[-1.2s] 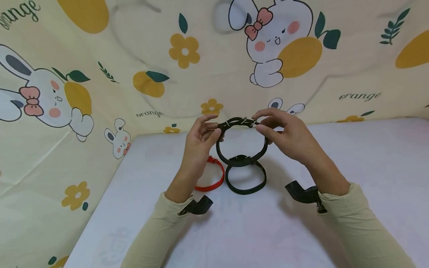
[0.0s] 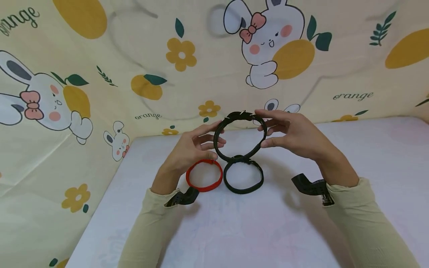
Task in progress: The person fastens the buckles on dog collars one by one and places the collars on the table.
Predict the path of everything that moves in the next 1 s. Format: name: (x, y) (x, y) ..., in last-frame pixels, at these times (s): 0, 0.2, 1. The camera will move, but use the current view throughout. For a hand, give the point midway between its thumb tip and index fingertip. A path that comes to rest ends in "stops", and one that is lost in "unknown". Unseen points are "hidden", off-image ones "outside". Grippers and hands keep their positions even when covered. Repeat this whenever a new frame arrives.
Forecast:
large dark green dog collar: (240, 137) (242, 138) (275, 150)
left hand: (225, 137) (229, 140) (263, 148)
right hand: (261, 130) (263, 132) (294, 147)

